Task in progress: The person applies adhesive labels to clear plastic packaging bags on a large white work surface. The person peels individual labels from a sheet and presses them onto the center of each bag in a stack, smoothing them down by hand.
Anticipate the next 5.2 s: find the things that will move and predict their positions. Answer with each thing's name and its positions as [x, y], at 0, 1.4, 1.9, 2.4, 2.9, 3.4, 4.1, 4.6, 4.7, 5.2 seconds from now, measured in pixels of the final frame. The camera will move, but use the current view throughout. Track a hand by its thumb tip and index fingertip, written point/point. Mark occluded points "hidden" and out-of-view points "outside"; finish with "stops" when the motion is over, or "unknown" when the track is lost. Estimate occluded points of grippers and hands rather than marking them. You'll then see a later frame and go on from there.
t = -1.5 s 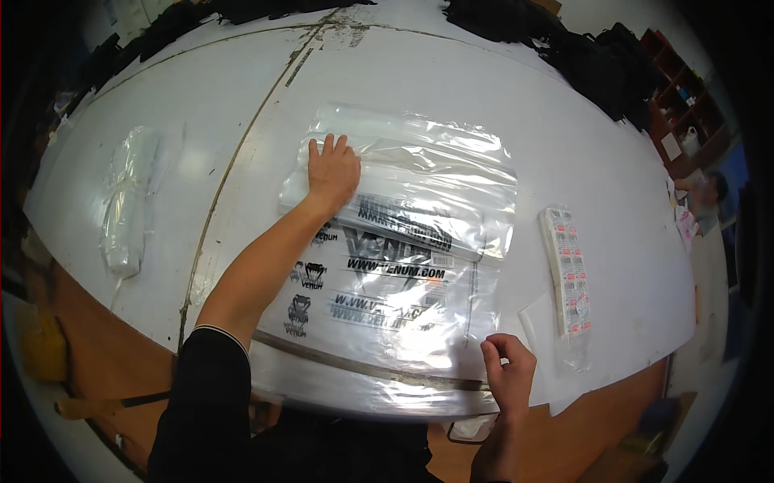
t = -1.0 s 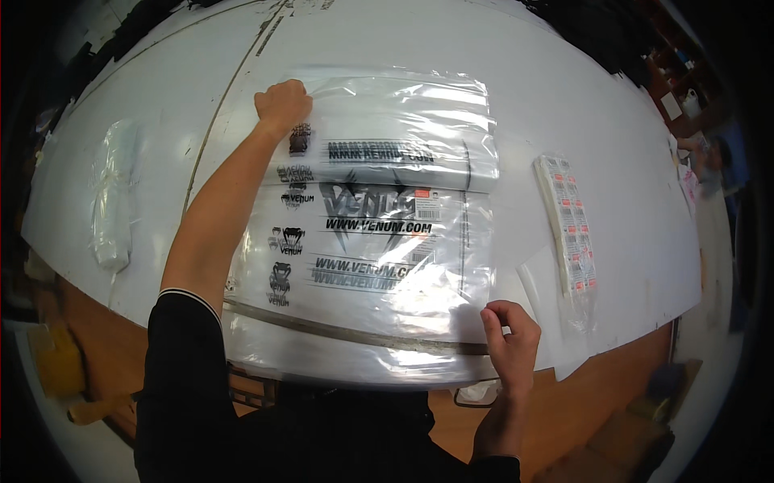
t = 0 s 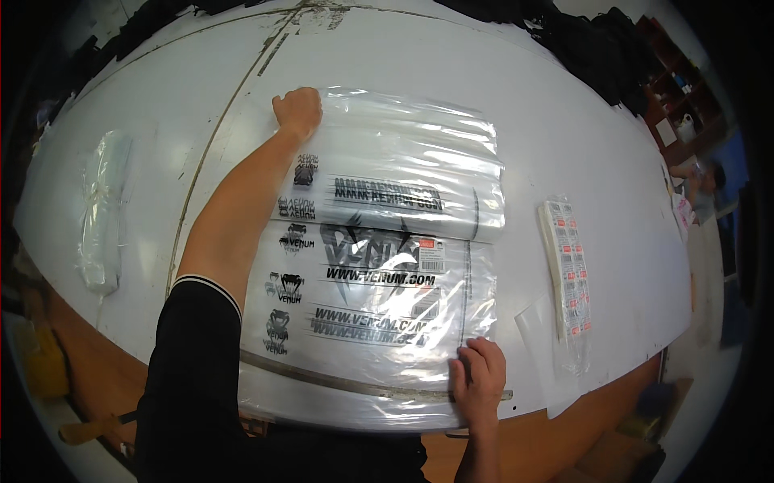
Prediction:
clear printed Venum plastic bag: [389, 163] [382, 251] [364, 276] [366, 311] [368, 307] [369, 296] [375, 300] [371, 286] [375, 284] [372, 290]
left hand: [313, 101]/[311, 102] [292, 342]/[270, 341] [311, 388]/[311, 387] [270, 403]/[275, 407] [228, 397]/[231, 398] [248, 403]/[250, 400] [263, 323]/[266, 315] [358, 207]/[376, 177] [367, 208]/[382, 178] [368, 203]/[382, 172]
right hand: [457, 359]/[463, 349] [464, 244]/[471, 195] [426, 292]/[373, 279] [494, 378]/[490, 371] [462, 432]/[469, 426] [357, 412]/[358, 396] [366, 397]/[367, 383] [361, 395]/[356, 384] [366, 397]/[361, 386] [378, 407]/[364, 391]

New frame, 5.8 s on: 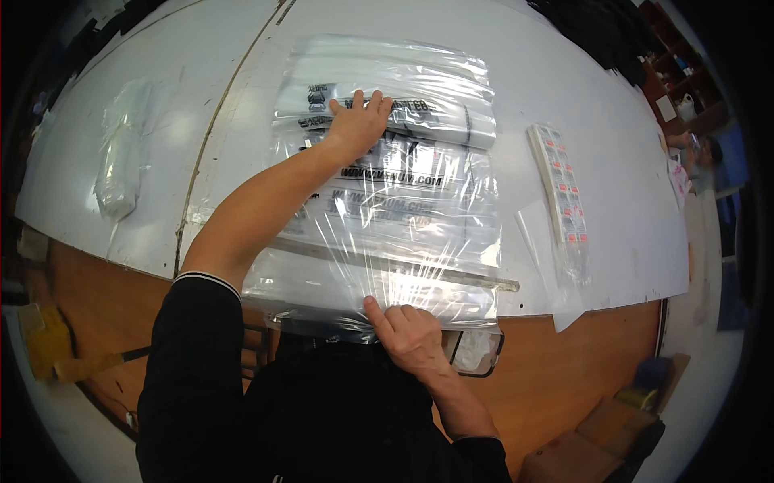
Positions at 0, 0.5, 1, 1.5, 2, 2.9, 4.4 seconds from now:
clear printed Venum plastic bag: [381, 193] [383, 196] [379, 201] [374, 206] [349, 206] [380, 196] [381, 188]
left hand: [365, 125]/[385, 94] [367, 120]/[385, 95] [361, 123]/[381, 96] [271, 212]/[265, 221] [279, 308]/[301, 312] [272, 319]/[277, 323] [352, 310]/[380, 266]
right hand: [382, 315]/[371, 296] [382, 318]/[370, 296] [378, 321]/[365, 300] [376, 326]/[374, 299] [394, 305]/[386, 282] [432, 344]/[424, 321] [508, 299]/[510, 298]

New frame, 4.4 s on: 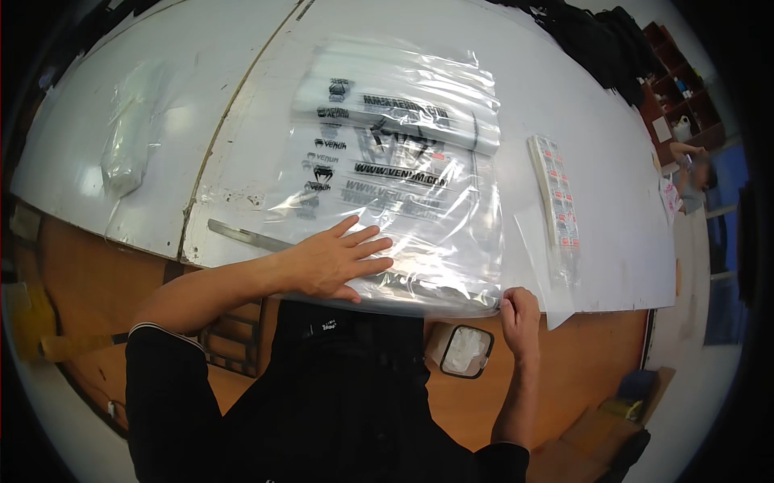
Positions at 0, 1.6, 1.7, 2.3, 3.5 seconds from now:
long metal ruler: [357, 268] [376, 270] [376, 271] [374, 253] [401, 266]
left hand: [357, 299]/[388, 258] [369, 282]/[376, 259] [370, 281]/[376, 258] [360, 260]/[369, 236] [361, 278]/[375, 264]
right hand: [505, 297]/[507, 296] [498, 263]/[505, 279] [498, 263]/[506, 279] [500, 257]/[506, 273] [517, 280]/[529, 270]

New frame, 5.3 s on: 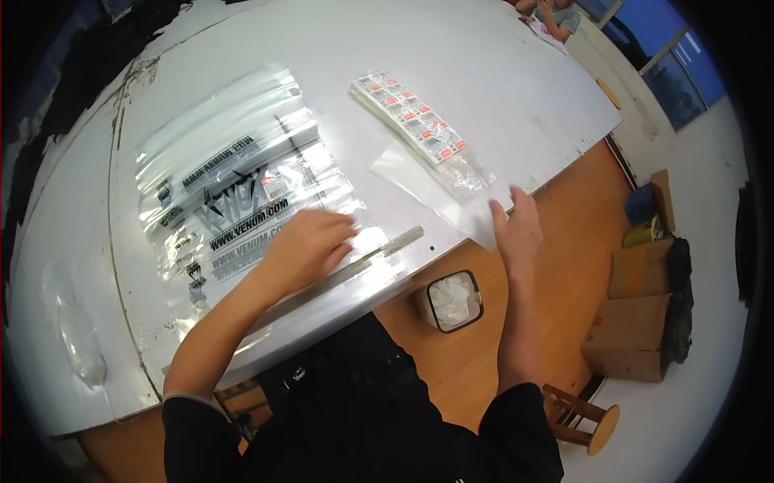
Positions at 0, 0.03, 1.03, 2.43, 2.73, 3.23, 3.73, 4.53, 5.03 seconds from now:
plastic-wrapped pack of label sheets: [410, 118] [410, 118] [409, 90] [405, 124] stops
translucent empty backing strip: [435, 193] [435, 193] [407, 127] [371, 118] stops
left hand: [351, 247]/[357, 233] [366, 235]/[372, 221] [398, 149]/[388, 137] [453, 182]/[460, 163] [451, 182]/[461, 163] [439, 181]/[447, 162] [452, 184]/[444, 170] [441, 156]/[435, 163] [459, 174]/[455, 173]
right hand: [489, 208]/[509, 191] [482, 197]/[502, 175] [487, 68]/[482, 63] [446, 194]/[448, 188] [462, 198]/[465, 178] [456, 200]/[459, 193] [446, 201]/[452, 205] [458, 196]/[458, 190] [456, 192]/[452, 186]

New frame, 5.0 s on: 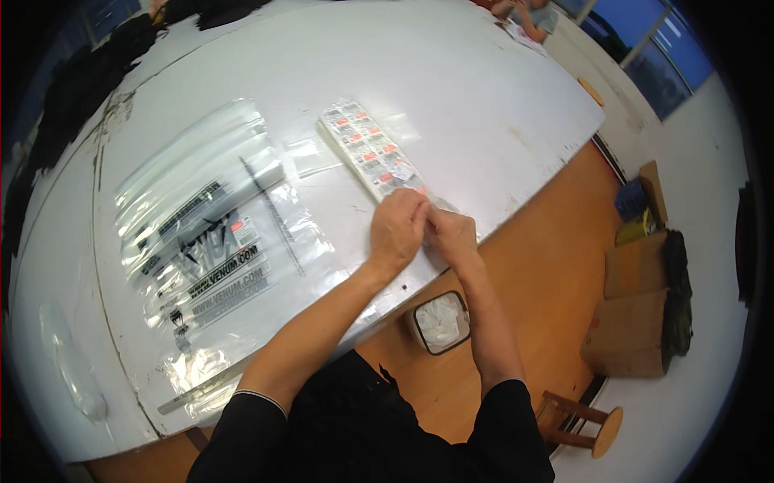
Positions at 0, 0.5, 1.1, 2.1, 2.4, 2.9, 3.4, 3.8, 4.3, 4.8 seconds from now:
sheet of red and white barcode labels: hidden [380, 163] [384, 168] [408, 202] [412, 226] [426, 225] [426, 223] [426, 223] [421, 222] [420, 222]
left hand: [426, 203]/[423, 202] [437, 251]/[438, 239] [410, 376]/[419, 370] [407, 380]/[414, 374] [419, 355]/[428, 350] [461, 268]/[463, 260] [462, 269]/[457, 263] [463, 269]/[455, 263] [470, 265]/[459, 269] [457, 256]/[449, 260]
right hand: [426, 219]/[422, 213] [419, 212]/[424, 214] [442, 227]/[441, 227] [468, 257]/[463, 249] [465, 287]/[469, 272] [473, 263]/[468, 266] [470, 262]/[465, 264] [465, 261]/[461, 262] [471, 264]/[470, 267] [472, 264]/[467, 265]

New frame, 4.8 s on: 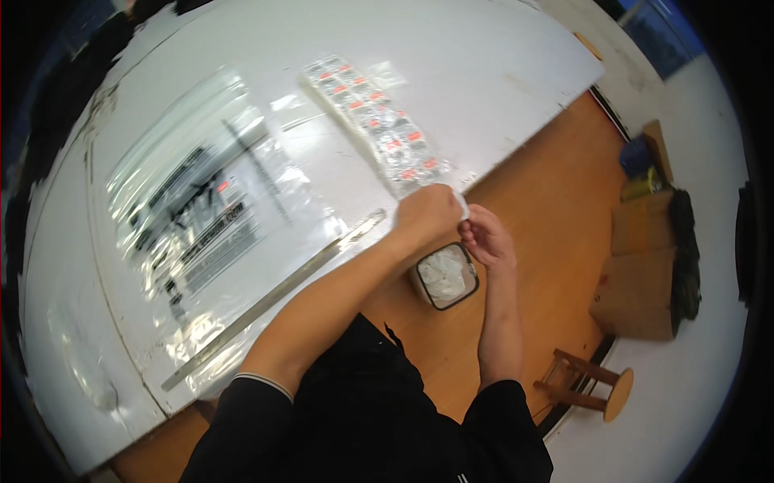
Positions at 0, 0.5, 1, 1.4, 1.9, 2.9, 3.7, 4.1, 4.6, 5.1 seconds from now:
small adhesive barcode label: [462, 205] [440, 210] [330, 259] [301, 309] [273, 311] [267, 308] [269, 300] [272, 297] [250, 282] [238, 274]
left hand: [453, 200]/[445, 205] [428, 200]/[423, 211] [320, 273]/[322, 276] [277, 303]/[278, 298] [254, 306]/[256, 301] [250, 311]/[247, 305] [251, 299]/[256, 296] [255, 298]/[257, 294] [233, 288]/[238, 286] [220, 280]/[224, 276]
right hand: [470, 209]/[465, 210] [471, 215]/[469, 218] [498, 225]/[496, 218] [323, 254]/[307, 222] [264, 212]/[254, 193] [256, 235]/[236, 207] [242, 194]/[247, 191] [244, 194]/[249, 189] [232, 229]/[237, 234] [244, 255]/[244, 254]

